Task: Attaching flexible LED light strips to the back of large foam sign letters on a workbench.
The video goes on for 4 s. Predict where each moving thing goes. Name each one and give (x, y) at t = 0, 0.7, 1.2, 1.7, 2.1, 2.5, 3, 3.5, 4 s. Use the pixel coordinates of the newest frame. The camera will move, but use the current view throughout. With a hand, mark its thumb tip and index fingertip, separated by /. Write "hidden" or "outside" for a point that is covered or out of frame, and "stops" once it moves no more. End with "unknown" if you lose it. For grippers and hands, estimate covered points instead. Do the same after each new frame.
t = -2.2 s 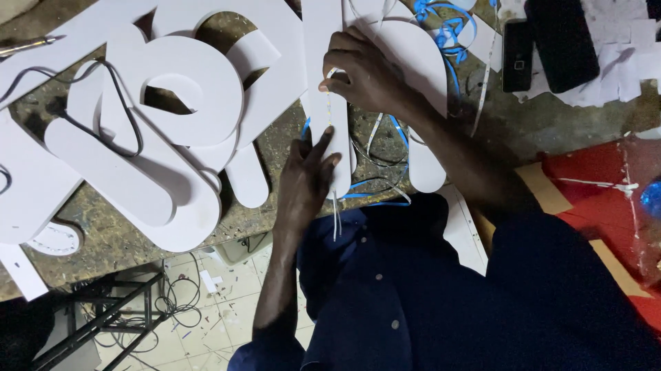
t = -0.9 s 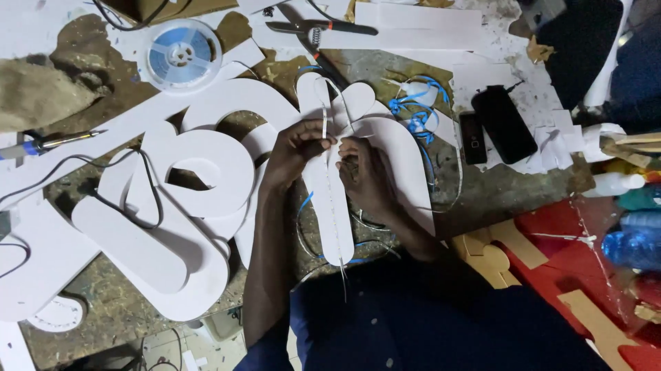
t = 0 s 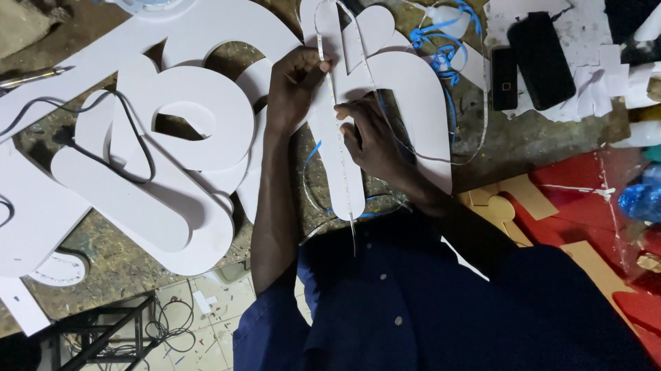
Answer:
white foam letter h: (357, 82) (356, 85) (357, 84) (358, 93) (360, 89) (362, 88) (360, 89) (350, 91) (347, 92)
white flexible LED strip: (333, 88) (333, 89) (334, 86) (338, 92) (335, 88) (336, 83) (336, 84) (327, 93) (319, 82)
left hand: (329, 62)/(330, 60) (329, 56)/(332, 54) (337, 57)/(332, 51) (334, 56)/(332, 45) (330, 41)/(322, 15) (335, 18)/(334, 16) (327, 15)/(329, 17) (306, 27)/(306, 33) (307, 34)/(305, 28)
right hand: (345, 126)/(336, 112) (343, 135)/(326, 123) (340, 132)/(323, 124) (355, 149)/(334, 142) (356, 143)/(339, 141) (354, 146)/(340, 147) (353, 149)/(340, 146) (350, 140)/(333, 133) (320, 144)/(314, 110)

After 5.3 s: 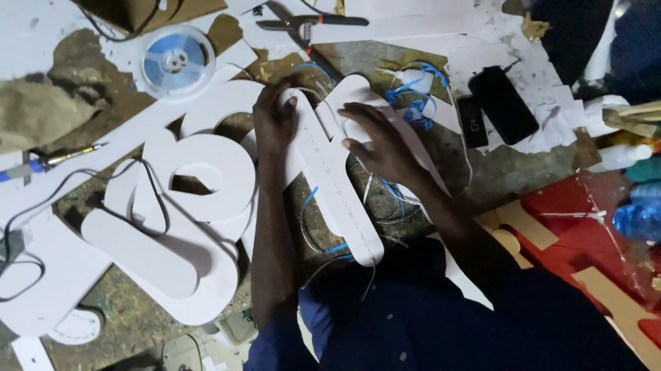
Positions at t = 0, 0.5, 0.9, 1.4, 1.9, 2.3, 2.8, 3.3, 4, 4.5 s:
left hand: (294, 95)/(290, 84) (296, 97)/(286, 93) (295, 99)/(289, 99) (295, 97)/(285, 87) (288, 92)/(289, 86) (287, 93)/(290, 89) (286, 94)/(287, 87) (284, 93)/(289, 89) (284, 96)/(287, 86) (284, 93)/(281, 83)
right hand: (345, 140)/(341, 112) (310, 104)/(301, 90) (304, 94)/(305, 102) (302, 99)/(296, 90) (301, 100)/(295, 82) (302, 102)/(295, 86) stops

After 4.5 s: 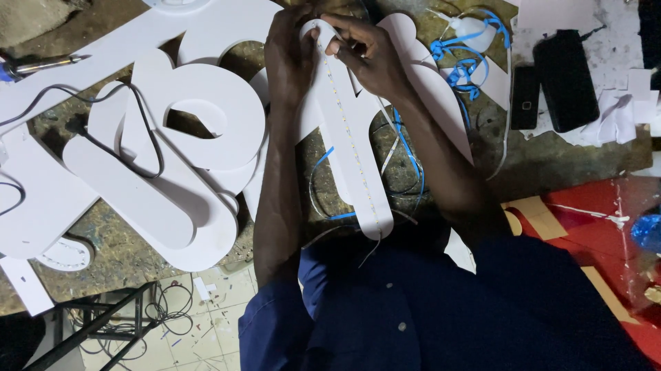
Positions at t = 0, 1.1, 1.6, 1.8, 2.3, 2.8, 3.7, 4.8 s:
white foam letter h: (357, 107) (361, 111) (360, 113) (360, 112) (359, 109) (347, 106) (350, 88) (346, 101)
white flexible LED strip: (340, 106) (341, 109) (340, 111) (340, 111) (341, 112) (326, 119) (320, 93) (325, 103)
left hand: (313, 25)/(310, 10) (304, 32)/(323, 1) (306, 31)/(321, 17) (310, 30)/(321, 16) (306, 26)/(313, 24) (310, 29)/(313, 30) (281, 23)/(287, 22) (283, 34)/(282, 38)
right hand: (328, 43)/(322, 15) (330, 44)/(324, 17) (340, 39)/(327, 24) (341, 36)/(327, 23) (325, 68)/(317, 45) (354, 114)/(347, 65) unknown

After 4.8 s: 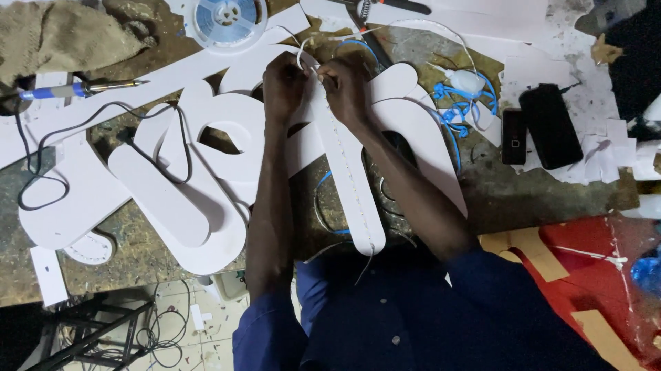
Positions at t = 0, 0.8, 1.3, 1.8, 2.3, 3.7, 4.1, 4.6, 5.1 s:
white flexible LED strip: (335, 129) (334, 133) (334, 135) stops
left hand: (305, 71)/(303, 73) (306, 83)/(308, 86) (316, 97)/(321, 89) (299, 84)/(307, 76) (304, 75)/(300, 69) (301, 78)/(300, 72) (301, 80)/(299, 76) stops
right hand: (327, 78)/(321, 82) (326, 82)/(316, 84) (329, 81)/(315, 71) (331, 100)/(317, 89) (322, 106)/(310, 95) (316, 114)/(310, 106) (320, 107)/(311, 100) (319, 113)/(307, 105) (319, 120)/(306, 111)

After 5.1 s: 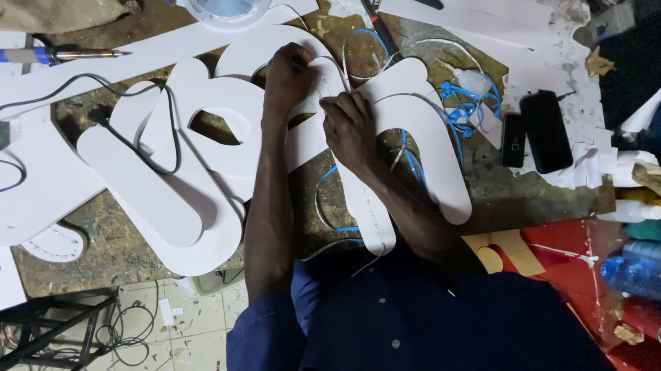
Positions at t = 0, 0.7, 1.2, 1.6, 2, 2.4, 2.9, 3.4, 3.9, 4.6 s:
white foam letter h: (359, 129) (363, 127) (364, 128) (361, 123) (367, 128) (370, 109) (342, 99) (352, 110) (308, 81) (316, 85)
white flexible LED strip: (345, 134) (346, 132) (345, 134) (344, 128) (347, 126) (346, 103) (321, 101) (332, 96) (298, 103) (300, 105)
left hand: (306, 70)/(311, 63) (307, 70)/(308, 55) (312, 100)/(318, 73) (322, 100)/(317, 66) (324, 78)/(318, 71) (336, 75)/(336, 86) (294, 64)/(291, 76) (311, 61)/(319, 62) (256, 48)/(260, 65) (275, 71)/(291, 59)
right hand: (331, 113)/(319, 102) (335, 123)/(322, 103) (332, 120)/(327, 106) (333, 120)/(332, 119) (348, 118)/(343, 108) (353, 103)/(352, 100) (340, 126)/(337, 120) (387, 31)/(373, 23) (404, 179)/(387, 163) (317, 152)/(313, 123)

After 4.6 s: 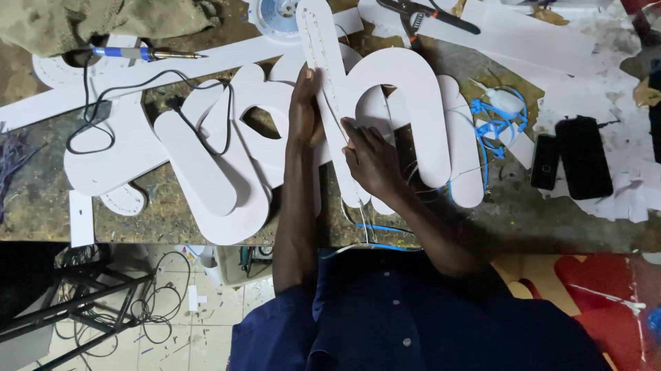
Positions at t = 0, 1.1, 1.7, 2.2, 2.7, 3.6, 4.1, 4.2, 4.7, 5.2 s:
left hand: (314, 68)/(329, 60) (318, 62)/(330, 68) (321, 69)/(322, 81) (319, 64)/(307, 87) (319, 61)/(317, 81) (323, 65)/(313, 83) (324, 70)/(318, 81) (323, 69)/(318, 79) (324, 64)/(315, 82) (325, 66)/(323, 75)
right hand: (344, 147)/(343, 120) (344, 158)/(337, 148) (345, 164)/(336, 146) stops

